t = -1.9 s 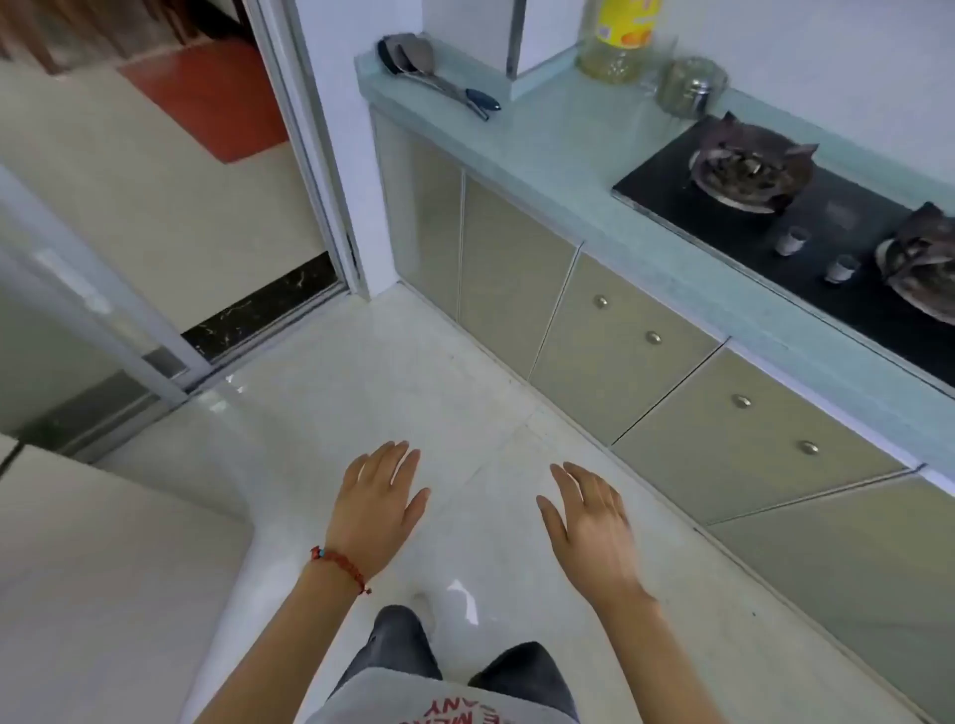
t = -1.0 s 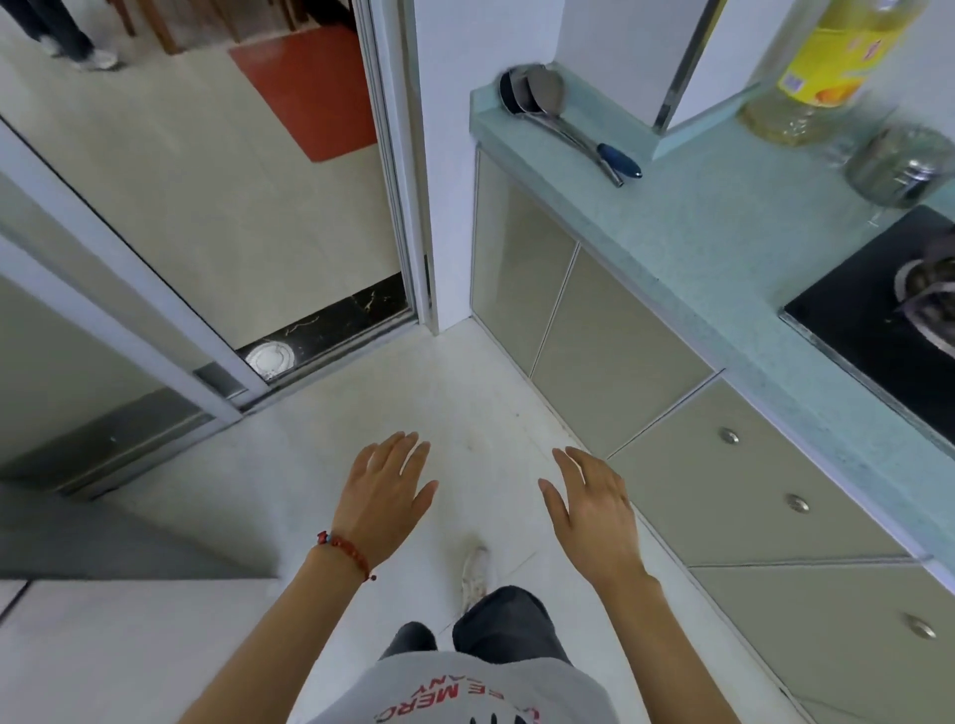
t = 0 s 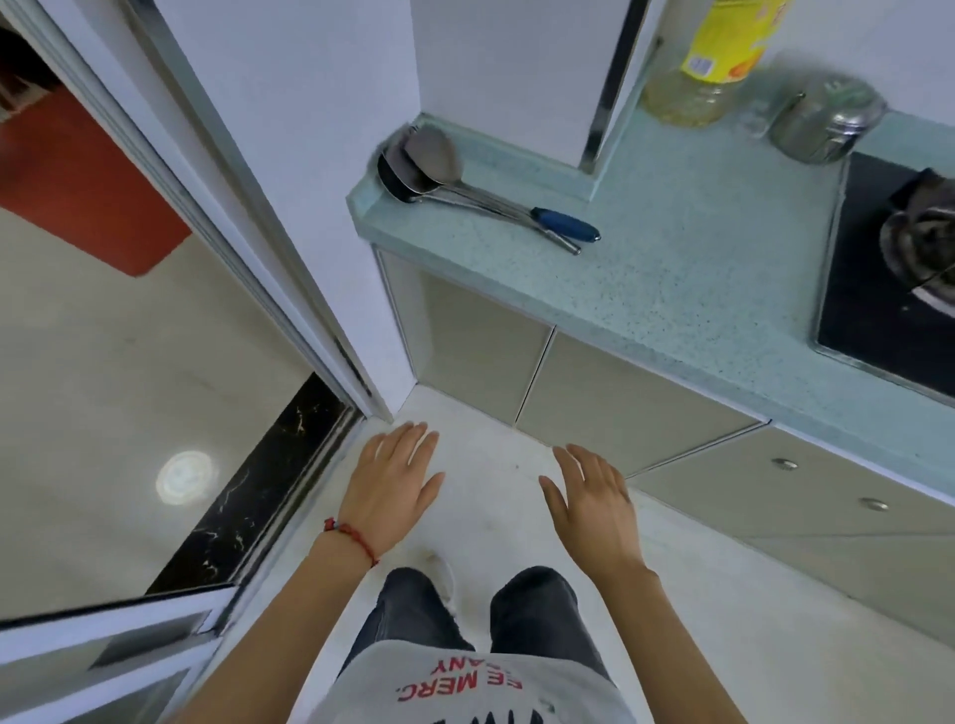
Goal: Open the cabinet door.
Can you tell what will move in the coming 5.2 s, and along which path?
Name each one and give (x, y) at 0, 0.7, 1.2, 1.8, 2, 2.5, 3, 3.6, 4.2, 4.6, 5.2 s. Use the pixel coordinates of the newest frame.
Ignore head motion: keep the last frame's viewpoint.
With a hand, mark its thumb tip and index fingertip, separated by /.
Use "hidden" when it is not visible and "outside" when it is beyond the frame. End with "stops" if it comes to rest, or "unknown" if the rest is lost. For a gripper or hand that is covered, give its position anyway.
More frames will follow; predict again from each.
left-hinged cabinet door: (466, 340) (466, 340) (466, 340) (466, 340) (471, 343) (468, 347) (442, 353) (424, 350) (409, 346) (403, 347) (388, 357)
right-hinged cabinet door: (619, 406) (619, 406) (619, 406) (619, 406) (626, 417) (626, 421) (632, 444) (637, 455) (643, 468) (649, 482) (648, 500)
left hand: (436, 473)/(423, 446) (508, 385)/(506, 357) (519, 343)/(520, 336) (539, 326)/(543, 310) (541, 325)/(545, 310) (526, 345)/(528, 336) (513, 362)/(510, 362) (488, 384)/(476, 390) (456, 403)/(442, 399) (425, 413)/(414, 409) (369, 424)/(367, 417)
right hand: (549, 494)/(563, 463) (577, 403)/(590, 388) (572, 363)/(573, 355) (572, 342)/(576, 328) (569, 341)/(576, 327) (557, 363)/(568, 357) (552, 385)/(556, 402) (552, 423)/(562, 442) (565, 476)/(575, 485) (583, 513)/(586, 517) (615, 560)/(611, 565)

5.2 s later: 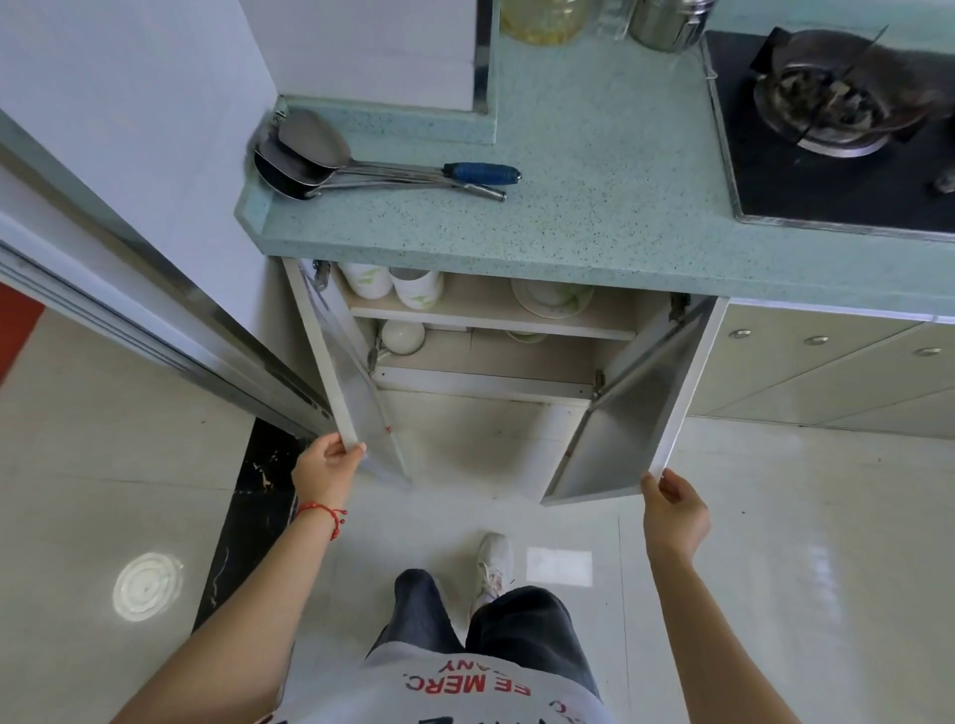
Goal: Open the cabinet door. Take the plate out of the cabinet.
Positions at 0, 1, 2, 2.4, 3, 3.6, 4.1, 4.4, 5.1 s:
left-hinged cabinet door: (340, 373) (318, 382) (374, 365) stops
right-hinged cabinet door: (639, 411) (685, 429) (655, 389) stops
left hand: (363, 447)/(356, 440) (345, 495)/(354, 508) (477, 468)/(466, 432) (506, 416)/(494, 385) (516, 349)/(508, 327) (522, 321)/(517, 302) (517, 293)/(507, 279) (517, 287)/(509, 279) (515, 299)/(516, 294)
right hand: (650, 474)/(647, 480) (658, 518)/(666, 515) (557, 471)/(570, 439) (573, 414)/(586, 389) (561, 351)/(574, 336) (559, 329)/(568, 316) (579, 309)/(583, 302) (584, 302)/(589, 300) (578, 312)/(580, 315)

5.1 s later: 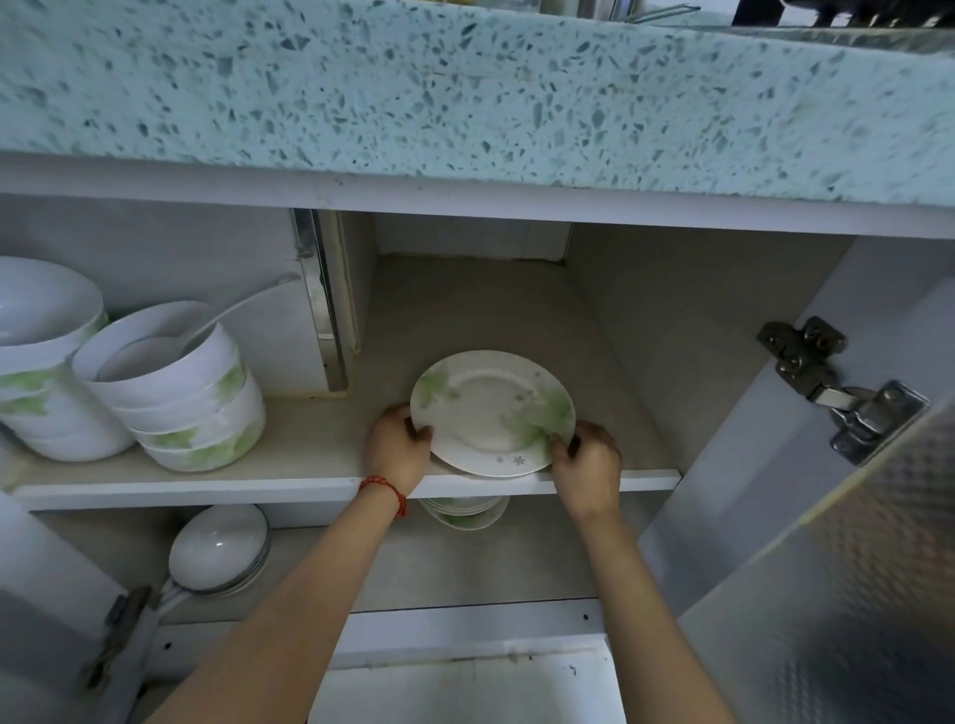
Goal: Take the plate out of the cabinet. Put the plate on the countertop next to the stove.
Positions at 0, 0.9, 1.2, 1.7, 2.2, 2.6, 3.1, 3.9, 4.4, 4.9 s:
white plate with green leaf pattern: (492, 412) (513, 465) (506, 460) (492, 442) (556, 466) hidden hidden hidden hidden hidden
left hand: (426, 428)/(429, 419) (424, 466)/(412, 450) (420, 476)/(413, 456) (395, 507)/(388, 472) (369, 597)/(357, 544) outside/(306, 660) unknown
right hand: (558, 438)/(563, 445) (579, 473)/(571, 466) (578, 484)/(571, 471) (583, 518)/(582, 506) (680, 610)/(673, 572) outside unknown

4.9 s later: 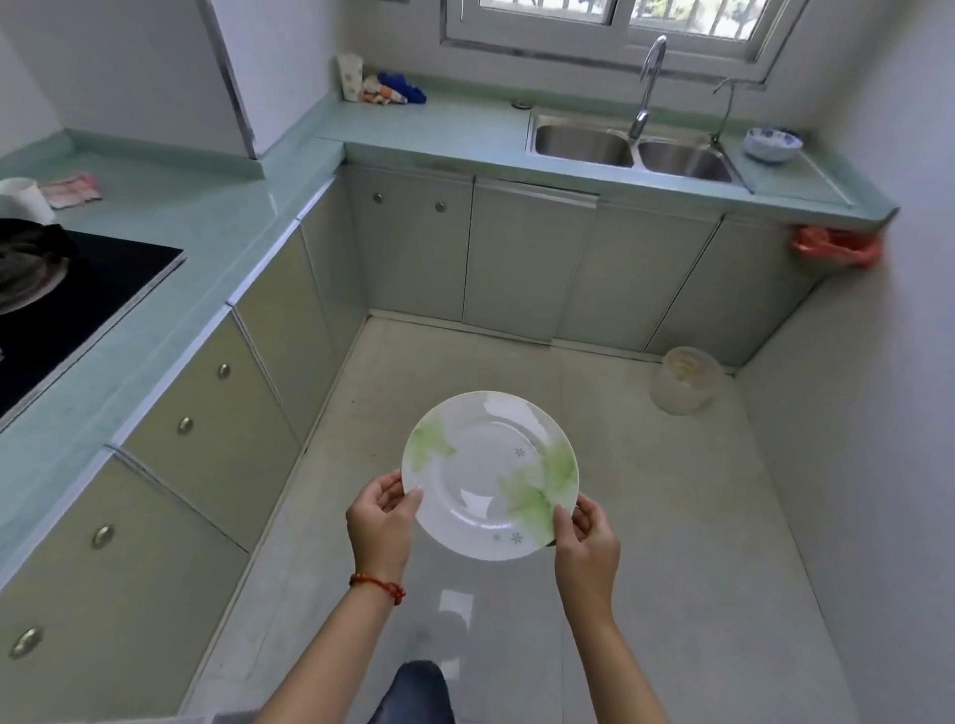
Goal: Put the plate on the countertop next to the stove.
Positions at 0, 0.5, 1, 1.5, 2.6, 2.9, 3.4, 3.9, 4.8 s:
white plate with green leaf pattern: (489, 475) (500, 305) (499, 226) (439, 187) (241, 159) (215, 162) (182, 185) (179, 196) (177, 197)
left hand: (418, 488)/(408, 470) (447, 312)/(438, 301) (459, 239)/(452, 229) (409, 208)/(399, 200) (231, 183)/(220, 179) (208, 186)/(196, 182) (172, 208)/(159, 206) (169, 217)/(155, 219) (168, 217)/(156, 220)
right hand: (557, 506)/(564, 492) (549, 326)/(553, 317) (540, 236)/(541, 229) (476, 186)/(475, 177) (272, 149)/(266, 146) (243, 150)/(239, 149) (214, 172)/(209, 172) (210, 181)/(206, 183) (208, 183)/(205, 184)

